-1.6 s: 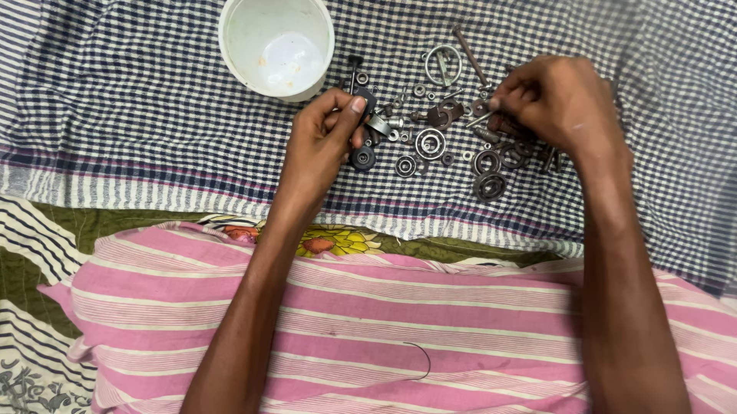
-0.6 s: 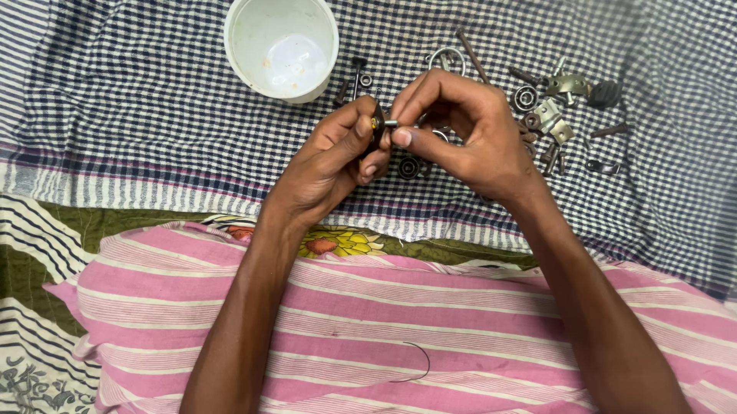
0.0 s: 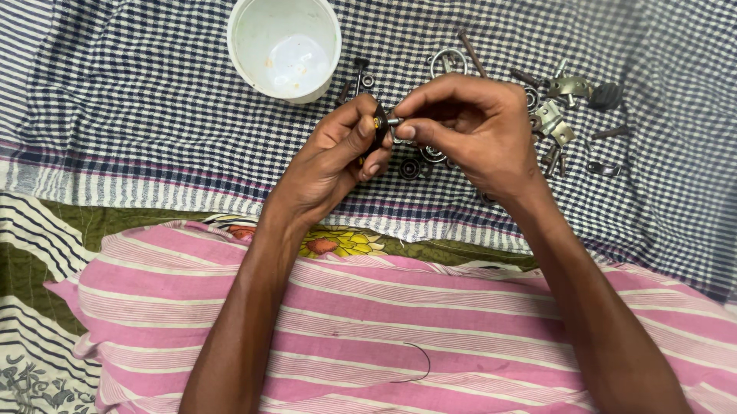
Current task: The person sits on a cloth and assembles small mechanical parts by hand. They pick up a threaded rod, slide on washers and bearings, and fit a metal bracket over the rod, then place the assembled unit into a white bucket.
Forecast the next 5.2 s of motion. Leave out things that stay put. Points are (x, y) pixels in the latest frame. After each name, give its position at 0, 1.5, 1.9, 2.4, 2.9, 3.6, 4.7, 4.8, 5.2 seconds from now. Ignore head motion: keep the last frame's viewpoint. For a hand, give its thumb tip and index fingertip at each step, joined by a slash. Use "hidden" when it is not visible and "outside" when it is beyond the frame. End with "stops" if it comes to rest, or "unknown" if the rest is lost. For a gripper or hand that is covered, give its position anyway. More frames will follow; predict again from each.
black flat plate with three yellow-headed screws: (378, 129) (383, 124) (359, 110) (338, 107) (346, 110) (377, 136) (360, 117) (360, 118) (369, 121)
large thin metal ring: (449, 67) (449, 67) (449, 67) (449, 67) (476, 72) (473, 72) (464, 76) stops
left hand: (367, 119)/(374, 132) (381, 111)/(388, 132) (354, 93)/(364, 115) (330, 82)/(342, 102) (339, 88)/(351, 107) (383, 113)/(389, 143) (350, 97)/(365, 125) (351, 98)/(366, 125) (363, 104)/(375, 129)
right hand: (407, 125)/(404, 105) (414, 110)/(406, 103) (449, 87)/(446, 76) (481, 80)/(469, 76) (485, 81)/(459, 61) (460, 108)/(419, 78) (388, 128)/(368, 84) (387, 124)/(368, 82) (392, 116)/(388, 89)

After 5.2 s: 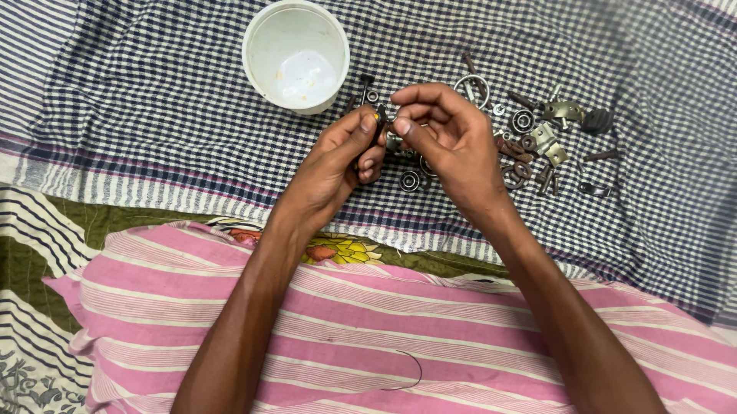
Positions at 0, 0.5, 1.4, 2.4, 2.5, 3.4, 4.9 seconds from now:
left hand: (371, 114)/(381, 138) (370, 116)/(381, 138) (367, 116)/(377, 140) (365, 115)/(376, 143) (364, 115)/(375, 142) (371, 117)/(378, 145) (369, 118)/(375, 124)
right hand: (399, 126)/(396, 100) (400, 128)/(395, 106) (403, 117)/(396, 112) (447, 99)/(404, 124) (458, 90)/(407, 117) (446, 90)/(402, 120) (423, 116)/(400, 118)

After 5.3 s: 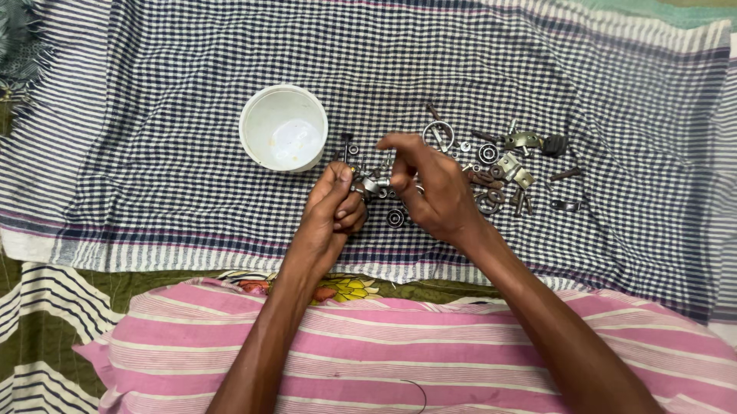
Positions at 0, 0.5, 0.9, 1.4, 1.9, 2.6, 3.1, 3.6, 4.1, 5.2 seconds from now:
black flat plate with three yellow-headed screws: (352, 181) (354, 180) (354, 180) (367, 185) (371, 183) (367, 181) (363, 182) (366, 186) (369, 191) (420, 164)
left hand: (347, 170)/(350, 181) (348, 170)/(351, 182) (348, 171)/(351, 181) (363, 175)/(362, 187) (366, 176)/(362, 186) (360, 174)/(356, 178) (351, 167)/(359, 179) (360, 172)/(350, 180) (360, 175)/(346, 181) (379, 195)/(377, 173)
right hand: (395, 167)/(387, 154) (390, 171)/(375, 186) (400, 183)/(378, 160) (376, 183)/(377, 177) (380, 184)/(379, 186) (375, 176)/(374, 173) (370, 179)/(370, 175) (377, 182)/(371, 184) (373, 182)/(365, 185) (438, 135)/(422, 148)

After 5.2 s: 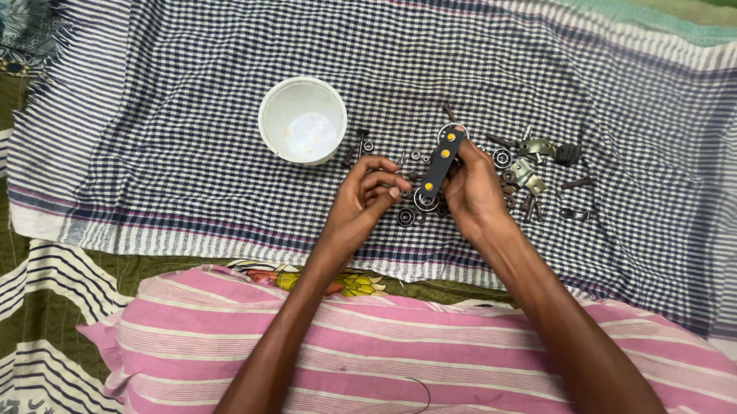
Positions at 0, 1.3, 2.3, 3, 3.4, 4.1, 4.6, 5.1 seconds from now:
black flat plate with three yellow-headed screws: (440, 163) (443, 139) (500, 122) (409, 171) (417, 153) (399, 152) (397, 160) (417, 202)
left hand: (398, 191)/(397, 170) (395, 185)/(396, 175) (397, 186)/(396, 176) (391, 175)/(403, 175) (401, 183)/(399, 172) (373, 172)/(368, 154) (373, 171)/(365, 150) (397, 196)/(400, 180)
right hand: (460, 136)/(443, 147) (449, 127)/(446, 136) (471, 129)/(472, 134) (428, 143)/(437, 158) (439, 133)/(438, 143) (429, 148)/(421, 141) (435, 153)/(418, 155) (410, 185)/(401, 179)

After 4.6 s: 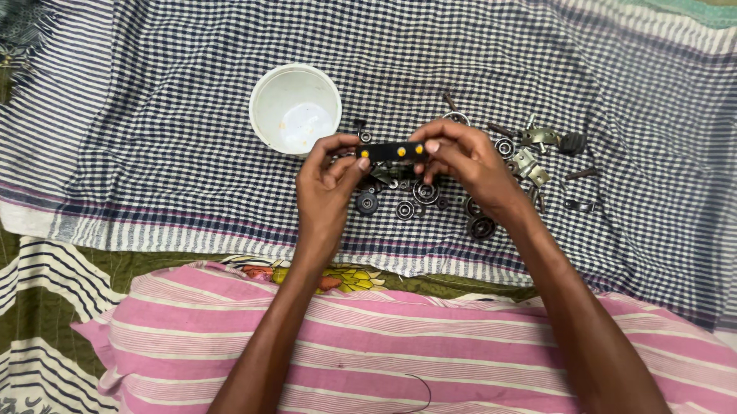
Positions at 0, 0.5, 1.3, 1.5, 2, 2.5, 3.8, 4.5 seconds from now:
black flat plate with three yellow-headed screws: (391, 152) (412, 194) (401, 192) (389, 165) (391, 150) (393, 152) (427, 148) (429, 145)
left hand: (367, 163)/(359, 141) (391, 189)/(395, 172) (385, 186)/(387, 170) (369, 167)/(367, 152) (367, 166)/(360, 143) (365, 168)/(365, 141) (374, 166)/(378, 155) (380, 172)/(384, 166)
right hand: (430, 144)/(413, 146) (405, 177)/(396, 171) (394, 168)/(384, 170) (413, 150)/(400, 149) (421, 159)/(415, 132) (425, 154)/(420, 137) (449, 127)/(436, 118) (453, 145)/(447, 125)

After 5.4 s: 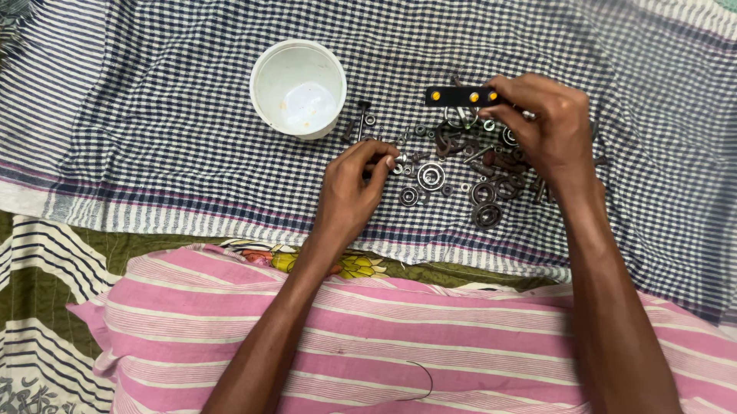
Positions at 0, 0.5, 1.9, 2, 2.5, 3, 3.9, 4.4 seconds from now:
black flat plate with three yellow-headed screws: (463, 97) (483, 81) (407, 139) (406, 140) (445, 98) (461, 104) (416, 151) (408, 139)
left hand: (390, 160)/(396, 156) (387, 161)/(394, 160) (370, 143)/(373, 150) (369, 143)/(374, 151) (372, 143)/(373, 137) (372, 142)/(370, 134) (397, 175)/(388, 142) (382, 158)/(381, 135)
right hand: (488, 105)/(489, 87) (506, 90)/(512, 72) (438, 145)/(429, 123) (440, 144)/(430, 126) (477, 105)/(472, 89) (491, 111)/(491, 100) (449, 152)/(441, 138) (459, 147)/(448, 111)

